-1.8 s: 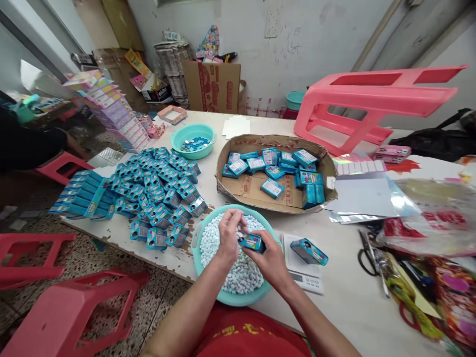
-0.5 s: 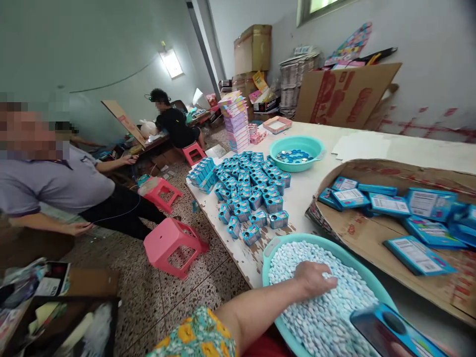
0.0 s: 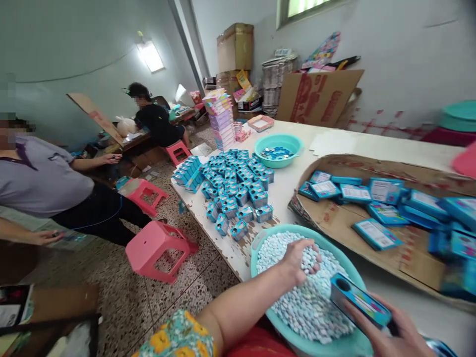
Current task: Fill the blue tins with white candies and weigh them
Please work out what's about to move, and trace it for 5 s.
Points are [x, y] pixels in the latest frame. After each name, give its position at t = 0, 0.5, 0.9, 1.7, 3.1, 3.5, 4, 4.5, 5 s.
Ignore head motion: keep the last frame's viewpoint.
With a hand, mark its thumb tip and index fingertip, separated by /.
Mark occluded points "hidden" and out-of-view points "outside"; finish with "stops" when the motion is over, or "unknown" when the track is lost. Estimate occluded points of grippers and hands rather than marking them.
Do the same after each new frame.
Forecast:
blue candy tin: [353, 294] [345, 284] [347, 280] [353, 285] outside outside [399, 300] [329, 222] [280, 186]
blue candy tin: [376, 234] [376, 234] [376, 234] [376, 234] [376, 234] [376, 234] [376, 234] [376, 234] [372, 225]
left hand: [314, 244]/[316, 251] [342, 238]/[338, 250] [349, 234]/[343, 245] [358, 243]/[351, 253] [325, 256]/[318, 258] [341, 270]/[338, 264] [348, 257]/[357, 263] [332, 227]/[326, 212] [284, 190]/[282, 181]

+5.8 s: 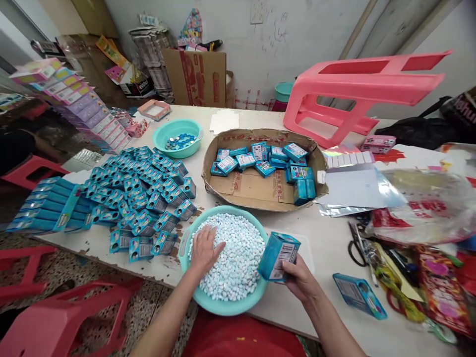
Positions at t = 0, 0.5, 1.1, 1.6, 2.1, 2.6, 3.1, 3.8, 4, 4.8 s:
blue candy tin: [279, 257] [270, 265] [250, 265] [247, 255] [250, 245] [248, 251] [250, 251] [264, 255] [258, 256] [243, 255]
left hand: [224, 243]/[219, 230] [232, 233]/[230, 238] [234, 229]/[235, 237] [235, 222]/[236, 233] [243, 221]/[241, 228] [238, 220]/[239, 226] [240, 223]/[242, 229] [236, 241]/[229, 243] [226, 230]/[226, 236] [222, 220]/[223, 229]
right hand: [282, 260]/[273, 248] [265, 268]/[268, 254] [246, 272]/[248, 259] [247, 263]/[248, 249] [242, 260]/[247, 241] [245, 257]/[247, 243] [245, 262]/[247, 249] [260, 264]/[265, 249] [254, 264]/[258, 250] [238, 262]/[241, 248]

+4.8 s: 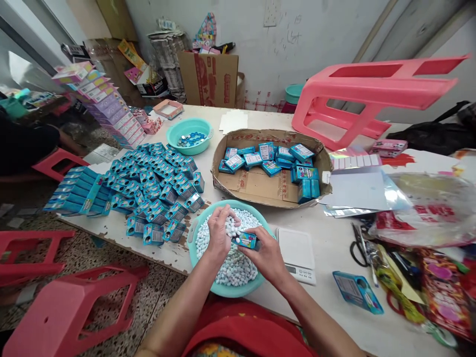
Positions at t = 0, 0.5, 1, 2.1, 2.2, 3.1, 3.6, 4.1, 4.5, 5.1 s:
blue candy tin: [246, 240] [248, 238] [247, 236] [280, 241] [300, 244] [305, 242] [303, 242] [273, 238] [258, 234] [257, 232]
left hand: [229, 205]/[230, 214] [234, 204]/[235, 214] [236, 201]/[234, 212] [241, 210]/[237, 211] [244, 225]/[239, 218] [244, 231]/[241, 233] [239, 229]/[237, 230] [263, 228]/[268, 232] [249, 231]/[262, 226] [231, 236]/[234, 231]
right hand: [242, 244]/[245, 233] [246, 243]/[249, 231] [247, 241]/[250, 229] [280, 248]/[286, 235] [300, 247]/[307, 238] [367, 284]/[379, 284] [301, 245]/[309, 239] [270, 243]/[272, 231] [257, 239]/[257, 227] [261, 237]/[259, 226]

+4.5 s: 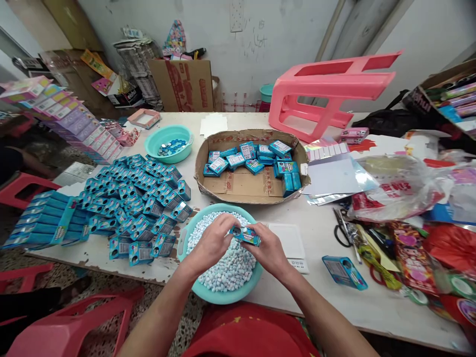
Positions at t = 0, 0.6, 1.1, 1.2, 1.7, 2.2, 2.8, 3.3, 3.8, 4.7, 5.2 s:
blue candy tin: [344, 272] [344, 272] [344, 272] [344, 272] [344, 272] [344, 272] [355, 291] [303, 244] [291, 235] [292, 235] [241, 243]
blue candy tin: [246, 236] [246, 234] [247, 236] [244, 235] [292, 235] [293, 237] [294, 237] [209, 228] [165, 254] [166, 258] [166, 258]
left hand: [234, 236]/[246, 229] [221, 242]/[225, 237] [229, 233]/[233, 228] [229, 235]/[238, 223] [226, 236]/[229, 225] [232, 239]/[232, 230] [286, 236]/[295, 221] [216, 236]/[206, 220] [172, 257]/[155, 255] [235, 228]/[231, 234] [223, 216]/[223, 223]
right hand: [245, 242]/[244, 230] [250, 239]/[246, 228] [250, 241]/[247, 230] [248, 240]/[244, 229] [291, 238]/[298, 234] [339, 261]/[379, 260] [355, 296]/[365, 295] [303, 249]/[310, 243] [324, 249]/[334, 242] [290, 237]/[296, 230] [239, 250]/[240, 237]

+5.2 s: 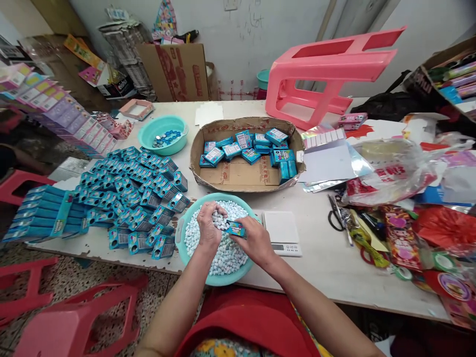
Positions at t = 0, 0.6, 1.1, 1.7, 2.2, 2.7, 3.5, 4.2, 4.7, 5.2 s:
blue candy tin: [235, 229] [239, 224] [289, 221] stops
blue candy tin: [214, 156] [214, 156] [215, 153] [253, 214] [256, 258] [256, 252] [235, 233] [234, 233] [233, 229] [239, 231]
left hand: [216, 202]/[216, 209] [206, 199]/[210, 207] [220, 159]/[212, 146] [249, 216]/[244, 192] [227, 217]/[219, 213] [218, 215]/[219, 219] [215, 202]/[216, 207] [215, 204]/[216, 211] [218, 203]/[220, 207] [210, 196]/[214, 199]
right hand: [233, 235]/[234, 223] [236, 228]/[238, 216] [288, 221]/[292, 217] [262, 212]/[262, 201] [255, 260]/[250, 237] [249, 252]/[246, 230] [230, 240]/[229, 227] [230, 238]/[229, 226] [231, 237]/[229, 225] [236, 234]/[237, 222]

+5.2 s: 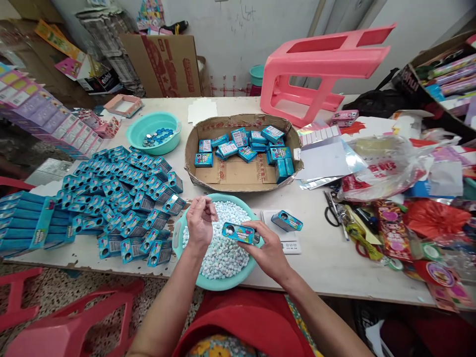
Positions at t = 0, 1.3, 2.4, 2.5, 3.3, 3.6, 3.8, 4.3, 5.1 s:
blue candy tin: [240, 234] [233, 234] [236, 236] [237, 236] [237, 234] [238, 235] [241, 236] [337, 256] [341, 255]
left hand: [210, 200]/[215, 203] [208, 206]/[210, 212] [215, 205]/[217, 213] [216, 205]/[217, 213] [229, 207]/[228, 215] [227, 203]/[225, 212] [225, 201]/[221, 209] [230, 223]/[225, 221] [264, 222]/[260, 221]
right hand: [239, 239]/[240, 226] [230, 241]/[229, 228] [235, 243]/[234, 229] [235, 242]/[235, 229] [233, 241]/[232, 229] [235, 242]/[235, 229] [240, 245]/[241, 231] [337, 258]/[346, 254] [341, 256]/[348, 251]

